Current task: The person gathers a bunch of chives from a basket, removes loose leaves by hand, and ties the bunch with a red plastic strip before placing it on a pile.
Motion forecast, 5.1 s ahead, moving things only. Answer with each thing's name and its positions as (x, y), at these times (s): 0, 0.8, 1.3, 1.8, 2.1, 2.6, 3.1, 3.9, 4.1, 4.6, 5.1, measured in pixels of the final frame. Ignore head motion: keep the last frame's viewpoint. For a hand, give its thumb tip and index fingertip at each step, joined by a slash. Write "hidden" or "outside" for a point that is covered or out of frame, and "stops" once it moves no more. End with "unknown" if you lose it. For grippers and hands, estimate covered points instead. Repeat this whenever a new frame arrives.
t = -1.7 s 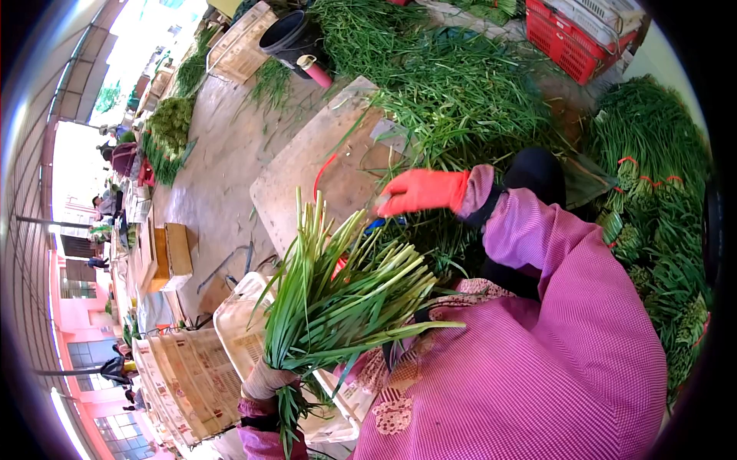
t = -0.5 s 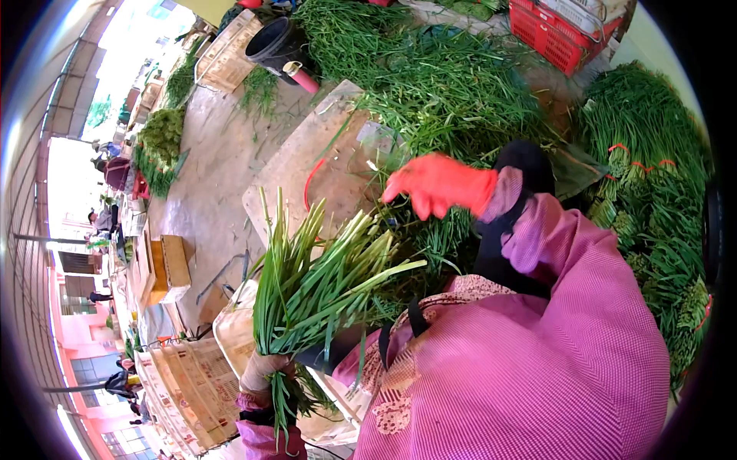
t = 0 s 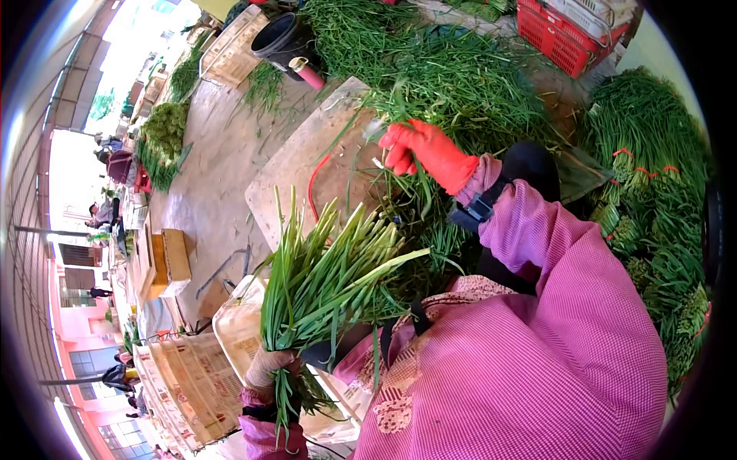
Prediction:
left hand: (290, 353)/(292, 346) (304, 346)/(299, 340) (297, 354)/(294, 349) (299, 352)/(296, 346) (302, 344)/(299, 338) (290, 344)/(295, 339) (310, 338)/(316, 343) (304, 339)/(314, 342) (301, 341)/(313, 342) (304, 345)/(315, 346) (306, 350)/(318, 349)
right hand: (393, 132)/(385, 142) (371, 264)/(365, 247) (382, 185)/(402, 175) (379, 172)/(379, 183) (370, 261)/(367, 253) (423, 100)/(424, 107) (351, 248)/(364, 221) (414, 146)/(406, 149) (375, 212)/(380, 220) (370, 228)/(374, 229) (410, 154)/(413, 145)

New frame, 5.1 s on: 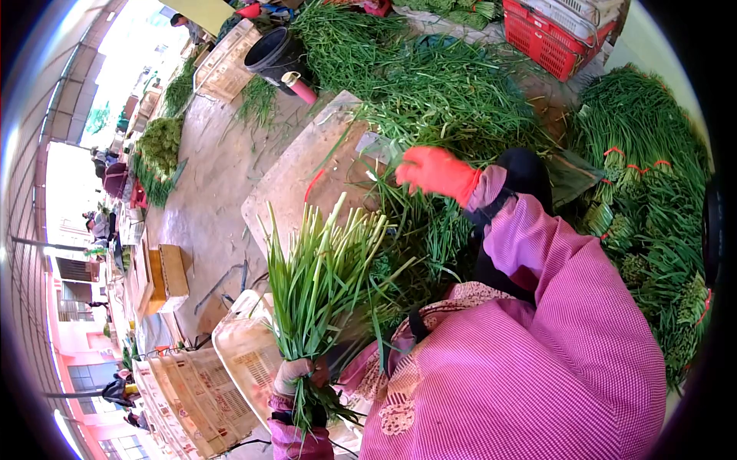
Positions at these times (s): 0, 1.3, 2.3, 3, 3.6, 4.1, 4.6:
bunch of green chives: (313, 299) (308, 293) (300, 296) (289, 290) (265, 283) (253, 269) (242, 260)
left hand: (307, 361)/(318, 361) (296, 361)/(306, 363) (290, 366)/(301, 367) (273, 358)/(284, 363) (252, 349)/(264, 350) (244, 344)/(256, 341) (231, 334)/(246, 330)
right hand: (403, 165)/(405, 157) (384, 177)/(392, 164) (390, 175)/(396, 175) (427, 133)/(435, 134) (393, 256)/(393, 251) (344, 302)/(330, 278) (371, 293)/(390, 299)

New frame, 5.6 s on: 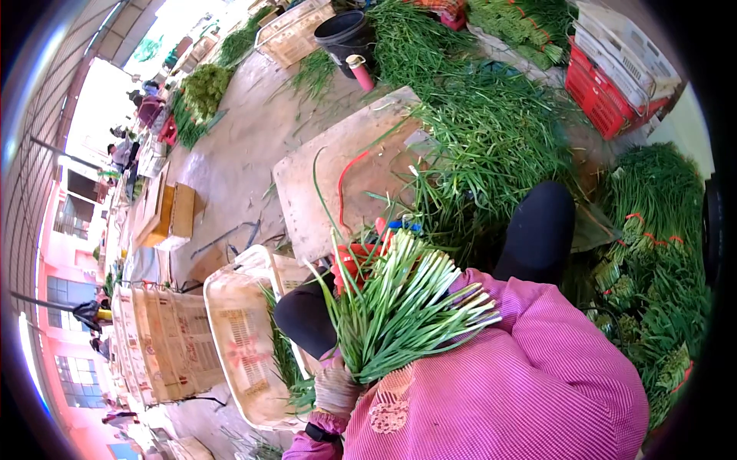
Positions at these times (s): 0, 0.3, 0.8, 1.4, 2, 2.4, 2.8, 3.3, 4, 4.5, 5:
bunch of green chives: (386, 316) (391, 319) (401, 312) (410, 305) (417, 310) (414, 304) (419, 305) (412, 304) stops
left hand: (370, 371)/(356, 347) (365, 378)/(353, 343) (385, 326)/(396, 299) (408, 323)/(392, 304) (409, 330)/(383, 308) (410, 328)/(380, 301) (411, 331)/(377, 299) (405, 321)/(384, 299) (380, 310)/(382, 310) (387, 313)/(386, 303) (394, 315)/(390, 304)
right hand: (383, 215)/(344, 245) (382, 223)/(341, 254) (372, 227)/(335, 264) (387, 261)/(389, 235) (385, 299)/(382, 274) (427, 152)/(421, 148) (393, 247)/(414, 229) (397, 190)/(397, 194) (413, 237)/(418, 239) (402, 275)/(404, 263) (461, 123)/(467, 112)

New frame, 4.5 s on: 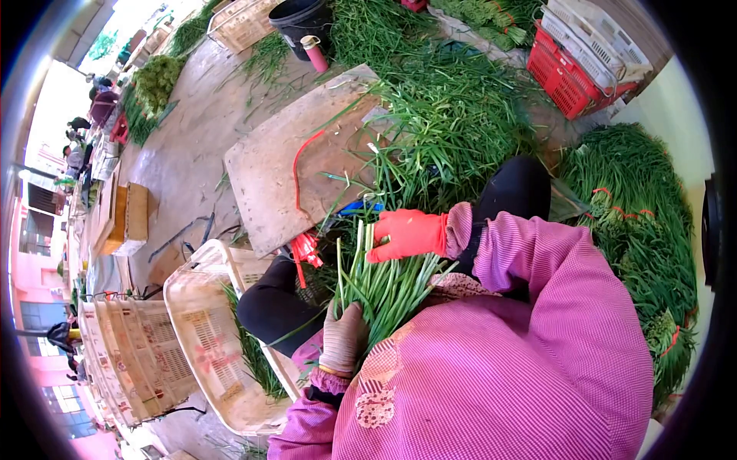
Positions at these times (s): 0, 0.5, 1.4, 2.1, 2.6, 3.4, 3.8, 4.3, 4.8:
bunch of green chives: (381, 290) (379, 291) (367, 302) (369, 301) (366, 306) (372, 299) (370, 302) (371, 299) (373, 294)
left hand: (358, 301)/(355, 290) (365, 301)/(360, 290) (337, 303)/(345, 292) (343, 301)/(350, 287) (350, 310)/(348, 302) (354, 303)/(352, 294) (341, 303)/(345, 295) (342, 304)/(343, 295) (366, 306)/(356, 295)
right hand: (371, 258)/(371, 245) (430, 92)/(436, 81) (374, 275)/(381, 260) (374, 267)/(377, 246) (374, 270)/(380, 266) (393, 186)/(392, 182) (381, 275)/(389, 241) (365, 269)/(360, 250) (382, 255)/(370, 224)

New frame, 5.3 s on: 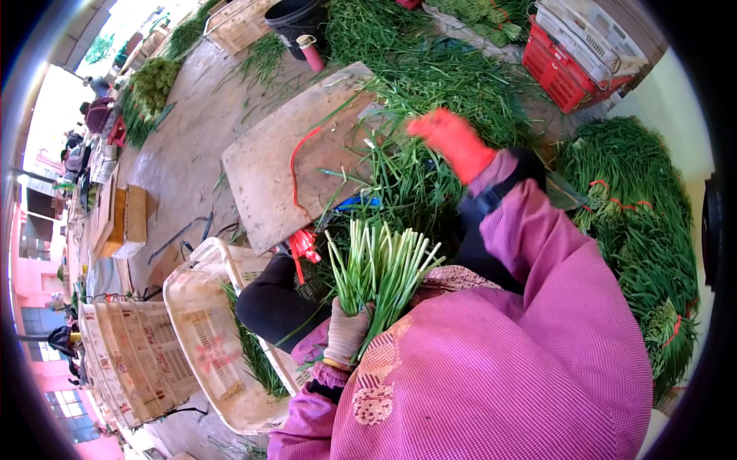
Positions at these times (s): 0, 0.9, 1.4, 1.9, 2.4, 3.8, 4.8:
left hand: (370, 300)/(355, 290) (344, 294)/(348, 290) (343, 298)/(348, 291) (348, 300)/(345, 283) (362, 300)/(361, 285) (354, 307)/(354, 297) (339, 299)/(350, 290)
right hand: (415, 126)/(410, 121) (364, 254)/(379, 245) (350, 261)/(361, 251) (369, 247)/(370, 225) (372, 229)/(369, 213) (372, 256)/(367, 246) (407, 134)/(415, 113)

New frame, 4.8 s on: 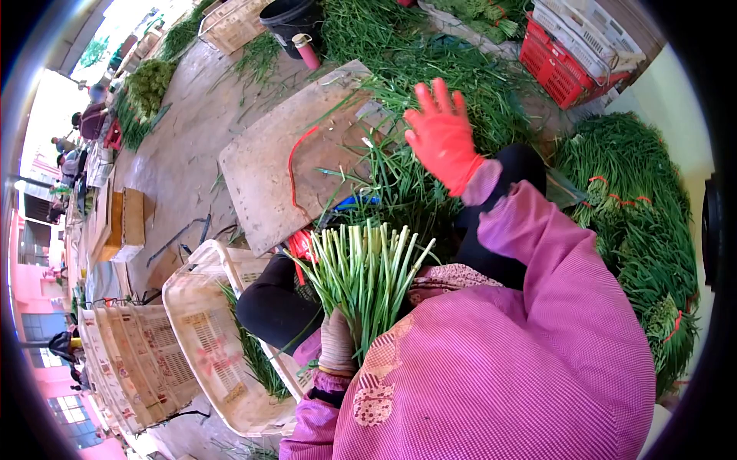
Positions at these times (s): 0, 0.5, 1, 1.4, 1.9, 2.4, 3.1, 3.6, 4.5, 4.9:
bunch of green chives: (366, 294) (359, 292) (350, 290) (356, 290) (358, 290) (342, 256) (225, 212) (310, 242) (342, 251) (350, 259)
left hand: (341, 300)/(351, 291) (329, 300)/(346, 292) (348, 312)/(315, 285) (361, 315)/(330, 284) (337, 292)/(324, 265) (317, 325)/(304, 296) (276, 187)/(197, 166) (232, 225)/(256, 200) (284, 210)/(300, 193) (287, 230)/(307, 211)
right hand: (407, 133)/(414, 111) (388, 226)/(379, 248) (346, 225)/(331, 214) (331, 252)/(325, 217) (332, 247)/(316, 230) (328, 117)/(312, 123) (123, 210)/(115, 166) (222, 210)/(174, 184) (253, 221)/(244, 209) (255, 206)/(261, 207)

